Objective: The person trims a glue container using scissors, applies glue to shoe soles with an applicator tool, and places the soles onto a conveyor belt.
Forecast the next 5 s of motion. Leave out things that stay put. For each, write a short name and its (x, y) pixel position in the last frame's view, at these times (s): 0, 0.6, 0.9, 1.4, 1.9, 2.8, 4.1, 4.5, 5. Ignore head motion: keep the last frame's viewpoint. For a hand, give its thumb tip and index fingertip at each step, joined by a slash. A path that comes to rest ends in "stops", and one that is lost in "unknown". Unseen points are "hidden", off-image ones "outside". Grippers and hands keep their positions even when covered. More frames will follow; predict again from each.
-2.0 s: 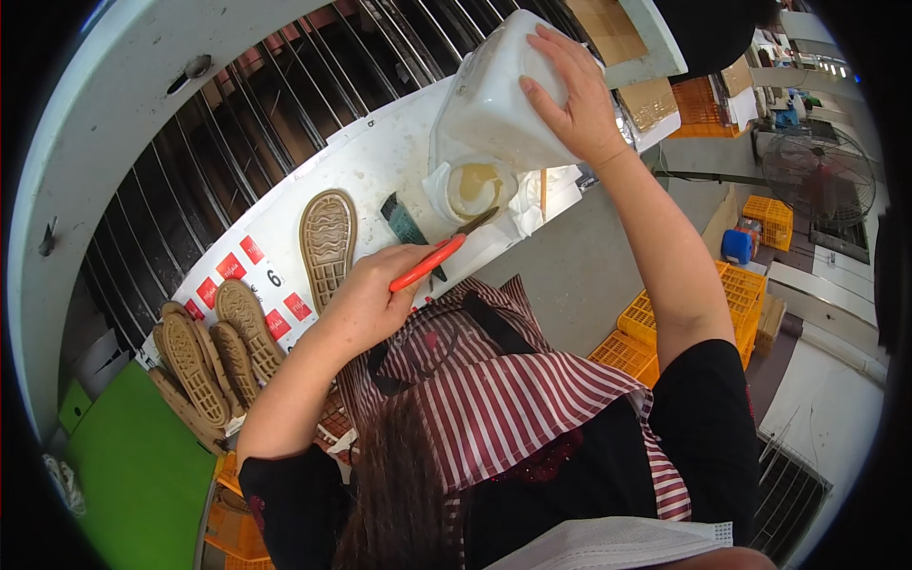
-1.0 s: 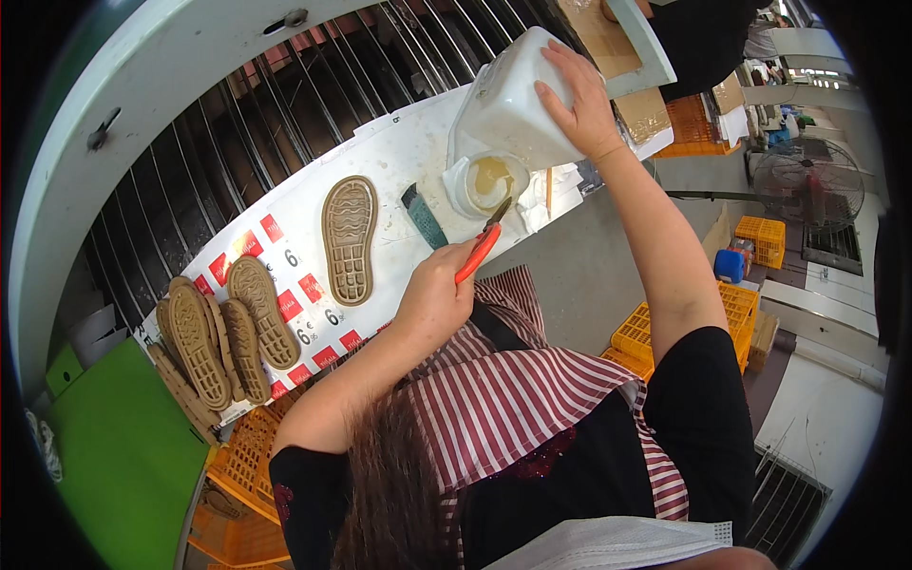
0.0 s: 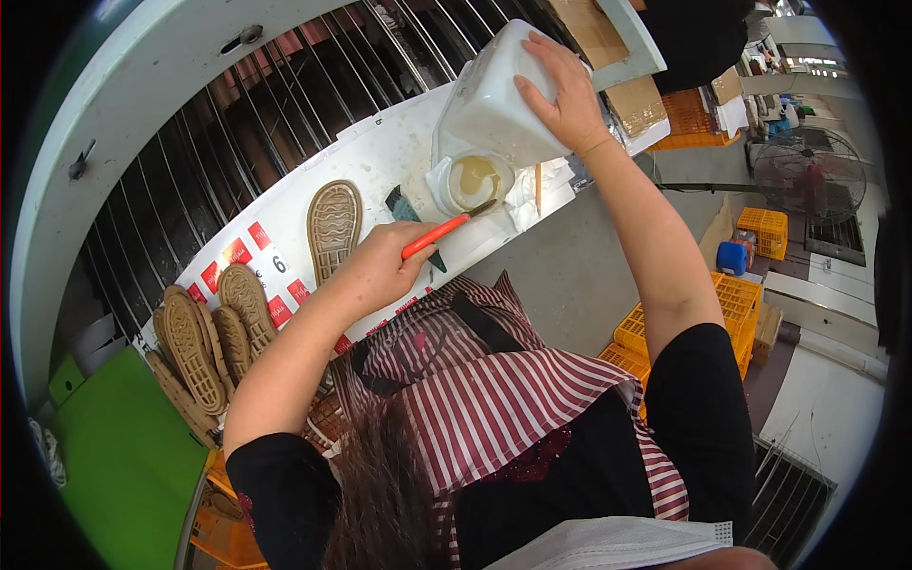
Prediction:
red-handled scissors: (449, 228) (465, 241) (465, 239) (456, 240) (461, 231) (470, 233) (472, 241) (466, 245) (454, 241)
left hand: (434, 249)/(440, 232) (437, 272)/(456, 240) (453, 267)/(458, 245) (440, 262)/(444, 242) (445, 255)/(449, 235) (459, 256)/(464, 237) (461, 266)/(466, 246) (459, 278)/(459, 257) (447, 264)/(446, 254)

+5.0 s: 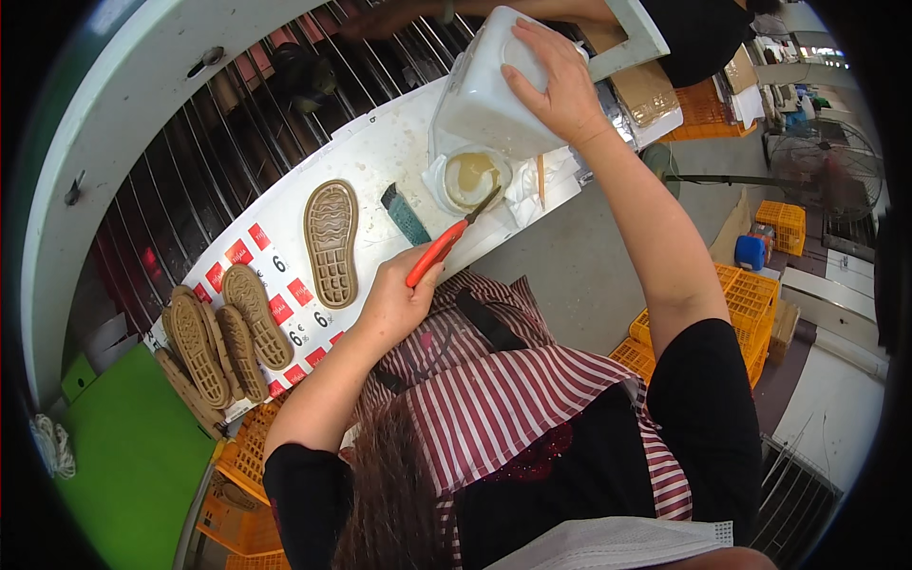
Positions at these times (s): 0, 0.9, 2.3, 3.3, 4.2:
red-handled scissors: (450, 238) (465, 235) (460, 239) (475, 235) (465, 238)
left hand: (442, 262)/(443, 251) (463, 267)/(464, 251) (455, 266)/(453, 259) (483, 266)/(480, 254) (467, 268)/(465, 252)

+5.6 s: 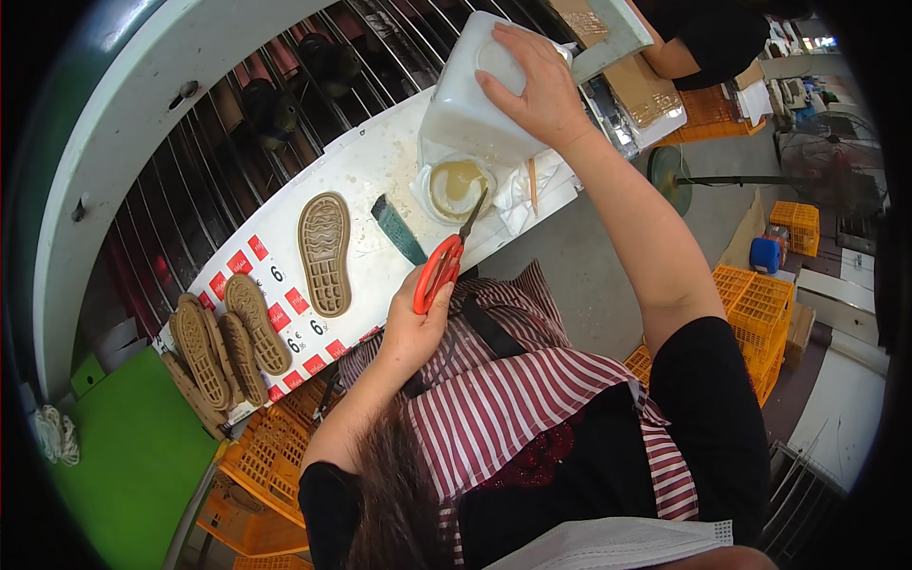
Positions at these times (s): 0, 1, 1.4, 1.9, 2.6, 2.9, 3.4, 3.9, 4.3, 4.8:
red-handled scissors: (450, 252) (444, 246) (432, 252) (450, 224) (528, 243) (571, 266) (526, 264) (516, 244) (516, 225) (510, 213)
left hand: (449, 286)/(446, 255) (440, 289)/(434, 262) (429, 290)/(430, 264) (443, 278)/(431, 226) (505, 317)/(508, 246) (438, 247)/(445, 215) (529, 111)/(533, 59) (498, 126)/(529, 67) unknown
right hand: (483, 78)/(498, 32) (479, 72)/(499, 26) (501, 68)/(515, 36) (434, 276)/(457, 188) (517, 255)/(506, 234) (562, 284)/(553, 242) (527, 261)/(511, 268) (517, 246)/(513, 241) (512, 217)/(515, 240) (500, 201)/(517, 235)

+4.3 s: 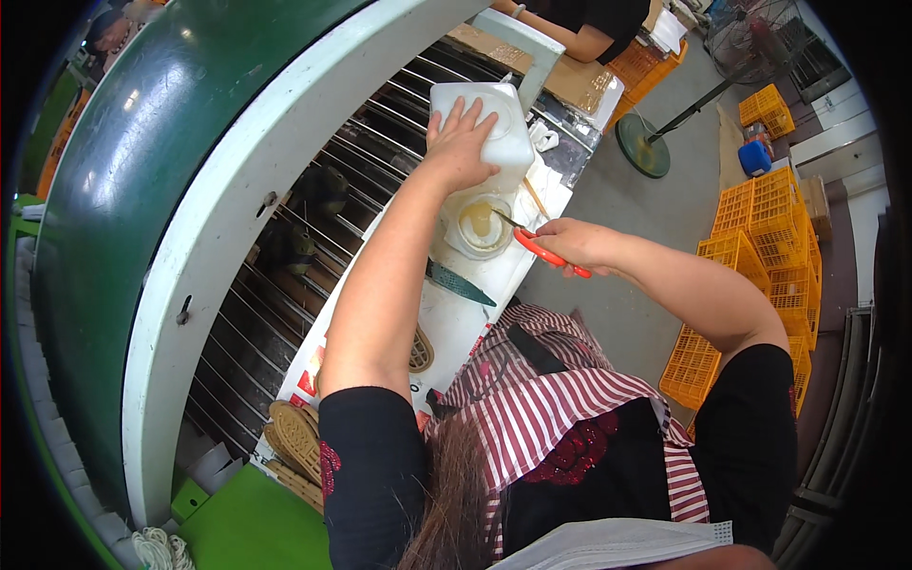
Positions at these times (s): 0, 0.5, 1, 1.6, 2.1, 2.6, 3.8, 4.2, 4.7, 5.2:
red-handled scissors: (536, 244) (528, 236) (531, 243) (528, 245) (542, 246) (537, 232) (536, 256) (559, 276) (566, 281) (544, 270)
right hand: (530, 239)/(540, 255) (516, 231)/(540, 251) (533, 249)/(529, 249) (543, 259)/(528, 237) (541, 255)/(531, 250) (530, 228)/(553, 248) (549, 283)/(543, 242) (575, 284)/(549, 277) (582, 274)/(547, 286) (553, 298)/(555, 254)

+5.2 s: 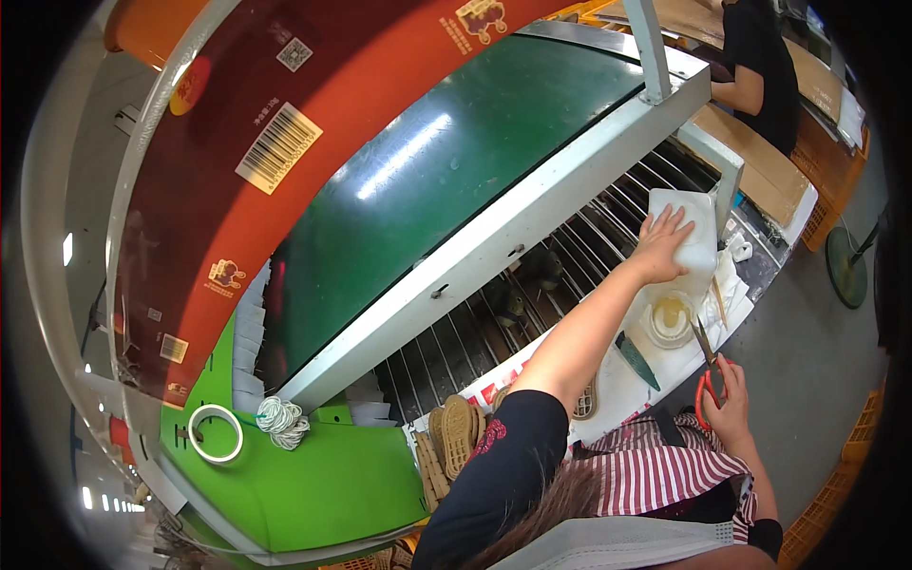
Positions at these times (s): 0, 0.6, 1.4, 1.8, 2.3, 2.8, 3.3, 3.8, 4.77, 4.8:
red-handled scissors: (708, 368) (718, 393) (790, 334) (786, 322) (763, 309) (753, 288) (742, 305) (742, 303) (754, 395) (748, 398)
left hand: (686, 278)/(694, 224) (678, 273)/(686, 219) (676, 263)/(672, 215) (682, 301)/(679, 277) (694, 375)/(694, 365) (726, 247)/(729, 233) (715, 257)/(716, 249) (711, 291)/(717, 276) (624, 463)/(619, 450) (606, 481)/(599, 471)
right hand: (707, 397)/(722, 355) (713, 419)/(728, 382) (809, 343)/(778, 327) (799, 342)/(778, 320) (762, 329)/(766, 295) (754, 311)/(756, 278) (742, 328)/(744, 295) (742, 329)/(744, 295) (757, 395)/(749, 395) (752, 400)/(745, 399)

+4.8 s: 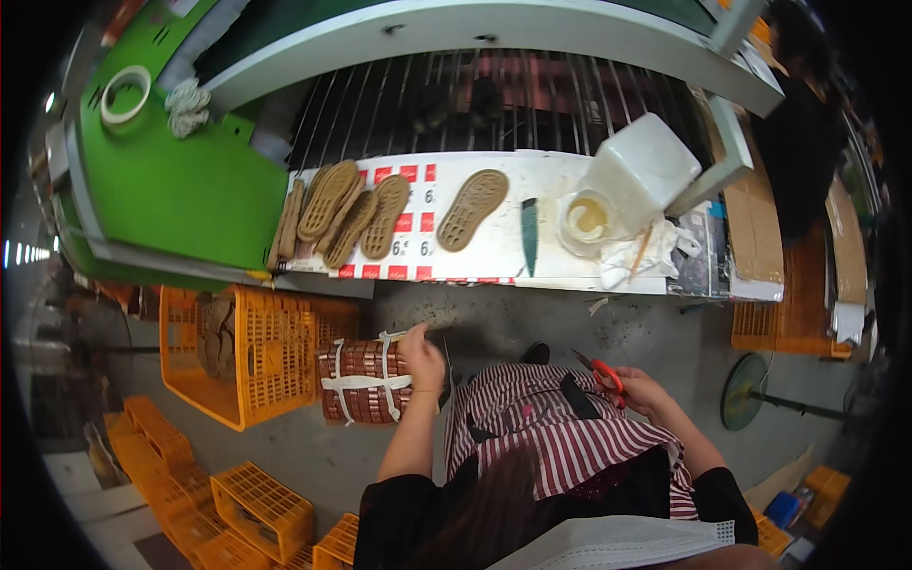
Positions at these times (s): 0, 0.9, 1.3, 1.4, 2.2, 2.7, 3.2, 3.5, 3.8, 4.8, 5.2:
red-handled scissors: (601, 373) (463, 286) hidden hidden hidden hidden hidden hidden hidden hidden hidden
tan rubber shoe sole: (473, 208) (473, 208) (473, 208) (473, 208) (473, 208) (473, 208) (473, 208) (473, 208) (473, 208) (449, 165) (397, 129)
left hand: (431, 344)/(430, 328) (367, 367)/(348, 376) unknown
right hand: (604, 378)/(597, 373) (466, 293)/(460, 277) (437, 235)/(442, 216) (434, 234)/(439, 216) (423, 252)/(428, 235) (415, 258)/(419, 241) (521, 436)/(516, 431) (545, 375)/(543, 367) (545, 314)/(544, 308) (544, 272)/(537, 268) (523, 277)/(515, 275)

